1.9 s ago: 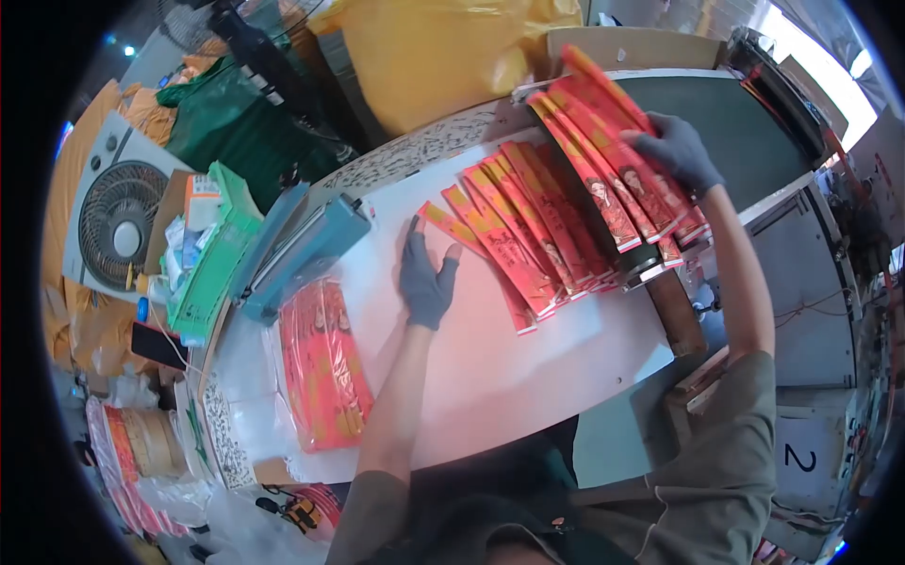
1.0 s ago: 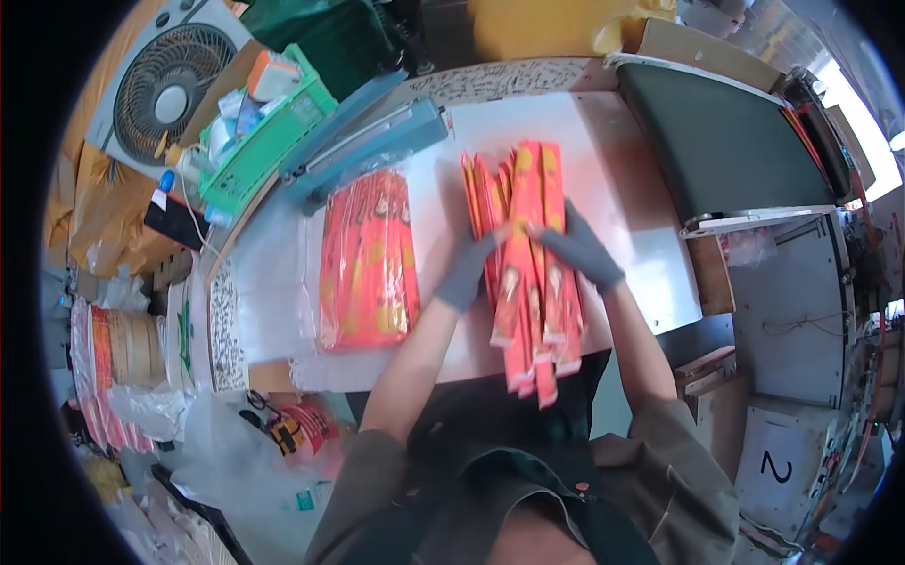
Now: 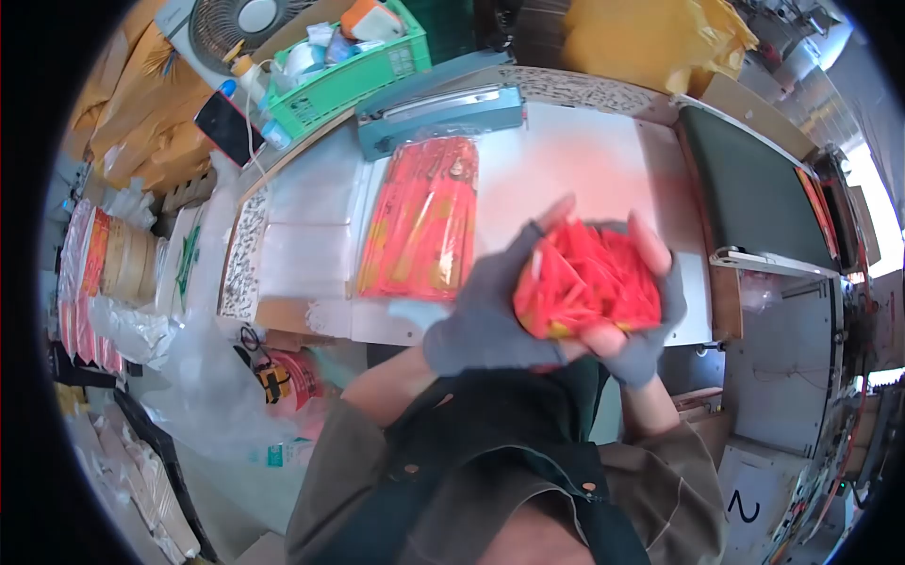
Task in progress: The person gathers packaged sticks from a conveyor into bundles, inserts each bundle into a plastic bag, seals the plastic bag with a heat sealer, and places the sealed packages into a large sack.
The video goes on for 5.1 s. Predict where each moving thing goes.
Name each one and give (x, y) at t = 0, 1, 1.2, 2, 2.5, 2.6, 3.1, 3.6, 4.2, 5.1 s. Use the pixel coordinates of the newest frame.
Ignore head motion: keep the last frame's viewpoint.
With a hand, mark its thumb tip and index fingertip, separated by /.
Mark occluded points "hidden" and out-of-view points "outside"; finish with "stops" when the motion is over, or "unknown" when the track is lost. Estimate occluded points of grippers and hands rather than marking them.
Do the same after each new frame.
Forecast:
bundle of red stick packets: (587, 282) (461, 347) (452, 349) (492, 339) (537, 250) (541, 210) (559, 304) (473, 228) (464, 168) (441, 252)
sealed package of red sticks: (421, 219) (421, 219) (421, 219) (421, 219) (421, 219) (421, 219) (421, 219) (421, 219) (421, 219) (450, 279)
small clear plastic bag: hidden (296, 227) (393, 227) (478, 271) (537, 250) (560, 194) (557, 291) (475, 207) (464, 168) (441, 245)
left hand: (582, 344)/(552, 197) (277, 225)/(287, 233) (379, 263)/(386, 257) (482, 383)/(450, 367) (451, 203)/(450, 199) (433, 80)/(439, 74) (519, 256)/(537, 235) (474, 203)/(476, 181) (435, 140)/(433, 127) (400, 234)/(405, 215)
right hand: (571, 343)/(627, 207) (446, 266)/(434, 260) (428, 275)/(418, 254) (515, 360)/(521, 306) (651, 286)/(643, 271) (718, 248)/(726, 243) (565, 269)/(573, 229) (492, 67)/(527, 24) (479, 58)/(493, 62) (481, 235)/(459, 222)

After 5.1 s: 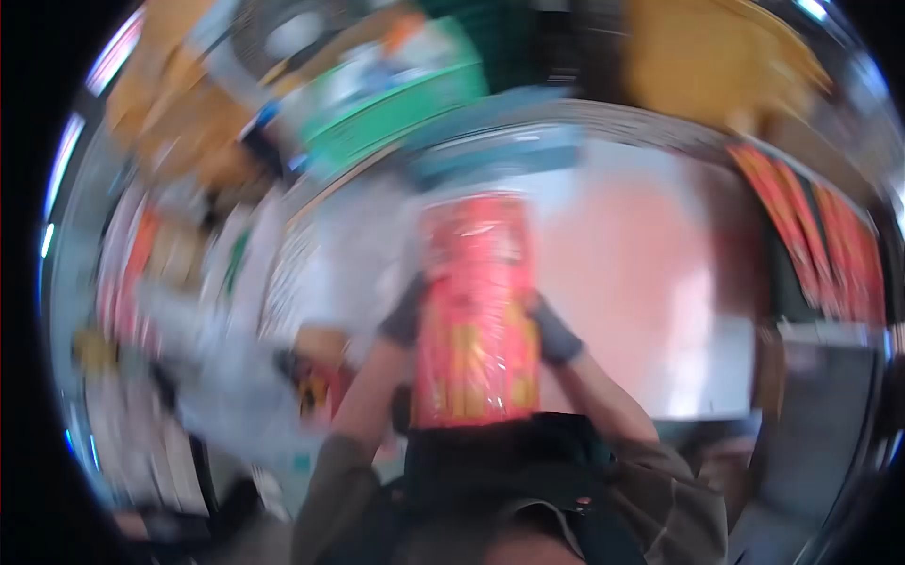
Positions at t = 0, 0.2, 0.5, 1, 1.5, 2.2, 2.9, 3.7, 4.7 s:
bundle of red stick packets: (478, 311) (457, 342) (441, 367) (223, 325) (242, 434) hidden hidden hidden hidden
sealed package of red sticks: (445, 361) (450, 371) (413, 407) (209, 356) hidden hidden hidden hidden hidden
small clear plastic bag: (478, 304) (457, 342) (441, 367) (223, 325) (242, 434) hidden hidden hidden hidden
large translucent plastic sack: (233, 403) (233, 403) (262, 420) (256, 423) (254, 449) (248, 422) stops
bundle of red stick packets: (813, 240) (813, 240) (813, 240) (813, 240) (813, 240) (813, 240) (787, 246) (767, 254) (696, 247)
left hand: (437, 289)/(444, 266) (432, 293)/(442, 286) (183, 357)/(181, 350) (181, 431)/(177, 412) (179, 459)/(169, 442) (144, 451)/(129, 443) (574, 280)/(573, 222) (694, 232)/(689, 201) (683, 223)/(655, 182)
right hand: (518, 301)/(499, 280) (512, 329)/(479, 317) (492, 335)/(457, 327) (198, 283)/(208, 269) (255, 449)/(242, 434) (205, 405)/(191, 376) (856, 244)/(865, 252) (870, 271)/(872, 270) (732, 210)/(746, 222)

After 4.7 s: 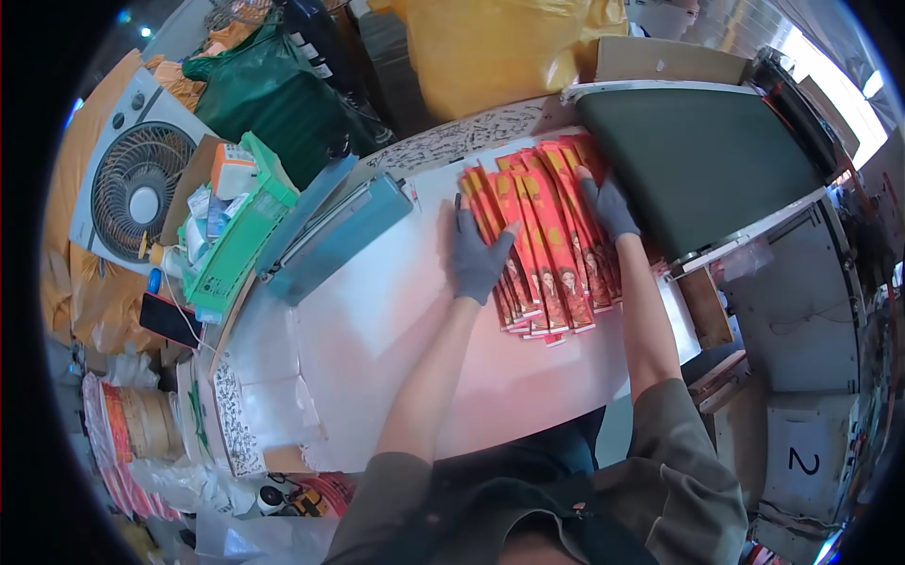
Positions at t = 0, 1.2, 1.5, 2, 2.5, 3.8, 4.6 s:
bundle of red stick packets: (540, 237) (417, 384) (439, 428) (459, 457) (428, 471) (422, 478) (433, 461)
small clear plastic bag: hidden hidden hidden hidden (287, 394) (321, 402) (355, 389)
left hand: (513, 224)/(470, 198) (417, 469)/(329, 345) (431, 497)/(382, 380) (419, 461)/(422, 432) (264, 398)/(260, 395) (349, 413)/(357, 415) (400, 461)/(390, 470)
right hand: (570, 176)/(600, 174) (407, 490)/(430, 278) (408, 504)/(403, 385) (397, 424)/(383, 420) (374, 429)/(377, 430) (361, 434)/(365, 433) (427, 445)/(423, 387)

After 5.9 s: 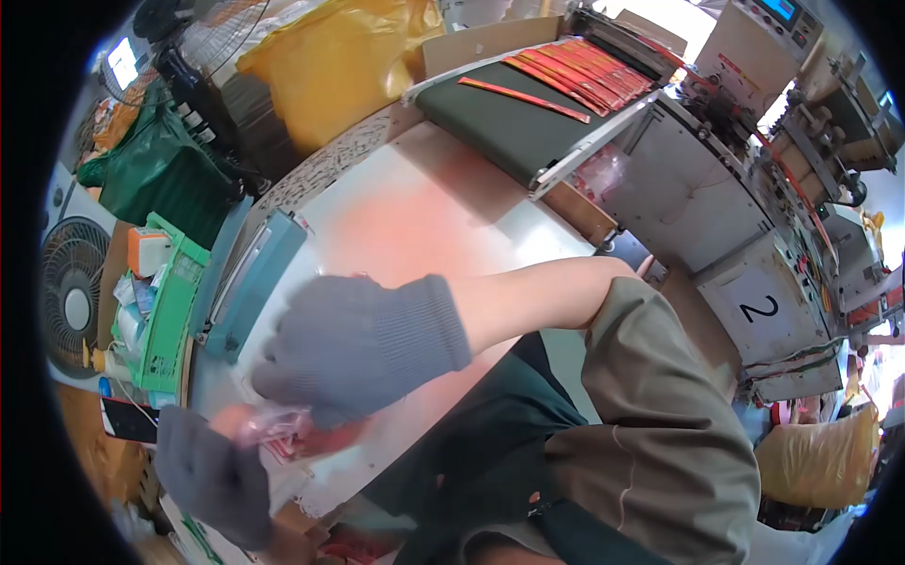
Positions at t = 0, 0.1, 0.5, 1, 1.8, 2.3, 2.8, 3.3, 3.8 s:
blue heat sealer: (254, 280) (254, 280) (238, 291) (236, 295) (249, 278) stops
bundle of red stick packets: (304, 431) (298, 427) (320, 351) (281, 318) (311, 373) (300, 375) stops
small clear plastic bag: (290, 428) (285, 425) (307, 338) (281, 318) (311, 373) (300, 375) stops
bundle of red stick packets: (577, 75) (577, 75) (577, 75) (577, 75) (577, 75) (577, 75) (577, 75) (512, 128) (509, 152)
left hand: (253, 417)/(223, 419) (237, 422)/(204, 407) (292, 332)/(295, 316) (250, 306)/(253, 297) (275, 377)/(261, 364) (401, 264)/(373, 237) (433, 211)/(413, 191) (458, 213)/(450, 196) (409, 172)/(404, 172)
right hand: (309, 388)/(301, 357) (301, 385)/(292, 363) (233, 226)/(238, 182) (235, 219)/(244, 210) (386, 283)/(361, 249) (532, 259)/(536, 253) (542, 250)/(542, 242) (596, 71)/(610, 59) (600, 69)/(611, 64)

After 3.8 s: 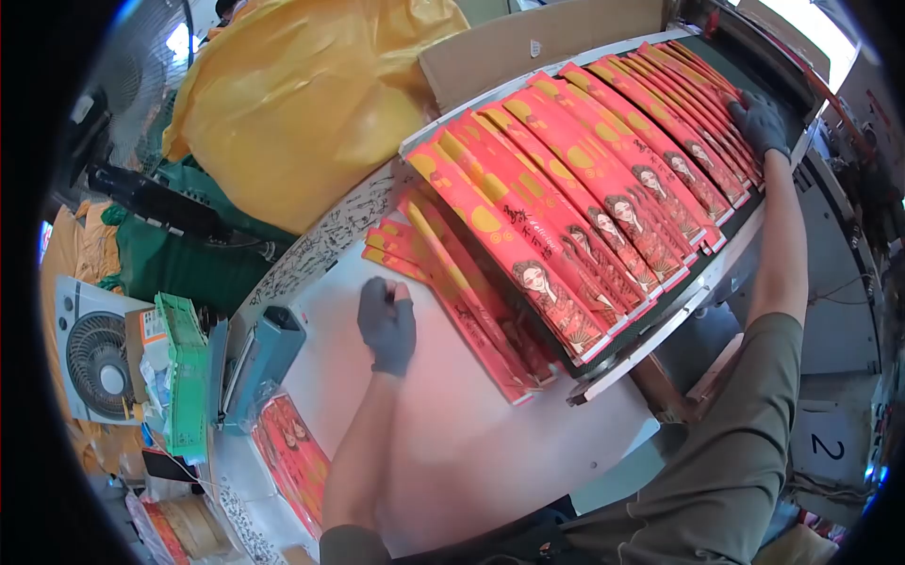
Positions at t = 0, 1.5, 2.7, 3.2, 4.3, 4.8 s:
bundle of red stick packets: (580, 212) (405, 441) outside outside outside (407, 526)
small clear plastic bag: hidden hidden hidden (273, 515) (299, 541) (373, 524)
left hand: (403, 289)/(400, 285) (375, 474)/(371, 433) outside/(305, 520) (267, 517)/(260, 510) (356, 564)/(342, 559) outside
right hand: (727, 99)/(741, 89) (383, 468)/(405, 404) outside/(303, 553) (314, 560)/(319, 556) (325, 559)/(303, 512) outside/(426, 552)

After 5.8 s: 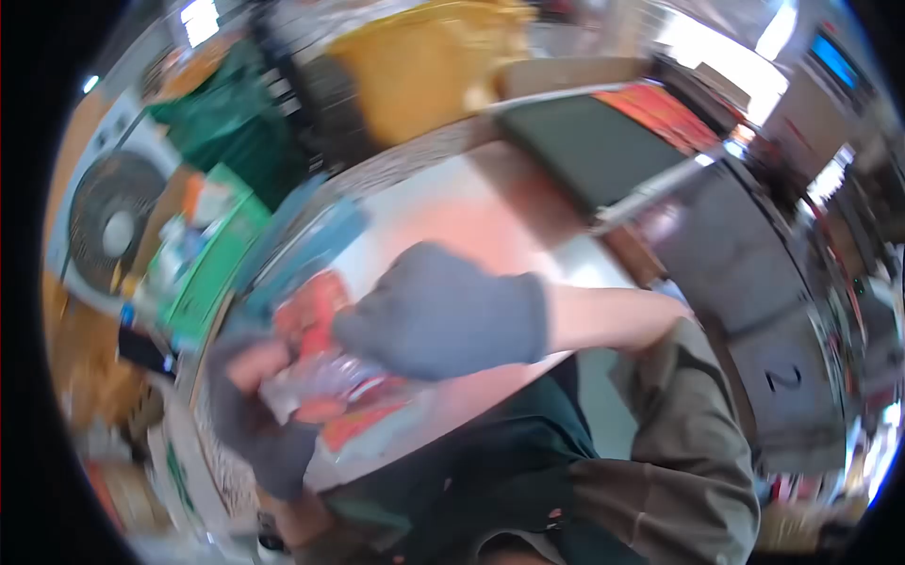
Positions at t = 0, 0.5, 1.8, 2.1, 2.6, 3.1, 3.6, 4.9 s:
blue heat sealer: (301, 247) (273, 259) (301, 251) stops
bundle of red stick packets: (318, 325) (318, 325) (369, 386) (378, 465) (201, 535) outside hidden hidden
small clear plastic bag: (318, 325) (318, 325) (369, 386) (378, 465) (201, 535) outside hidden hidden
bundle of red stick packets: (339, 388) (345, 327) (353, 398) (364, 479) (193, 539) outside hidden hidden
small clear plastic bag: (328, 384) (336, 312) (353, 398) (364, 479) (193, 539) outside hidden hidden
bundle of red stick packets: (658, 116) (658, 116) (658, 116) (658, 116) (658, 116) (658, 116) (658, 116) (557, 165)
left hand: (323, 385)/(289, 344) (315, 297)/(318, 287) (292, 370)/(310, 356) (220, 511)/(216, 504) unknown
right hand: (378, 356)/(372, 330) (283, 182)/(292, 143) (365, 349)/(352, 353) (356, 425)/(343, 437) (156, 515)/(154, 507) outside outside (651, 123)/(655, 118)

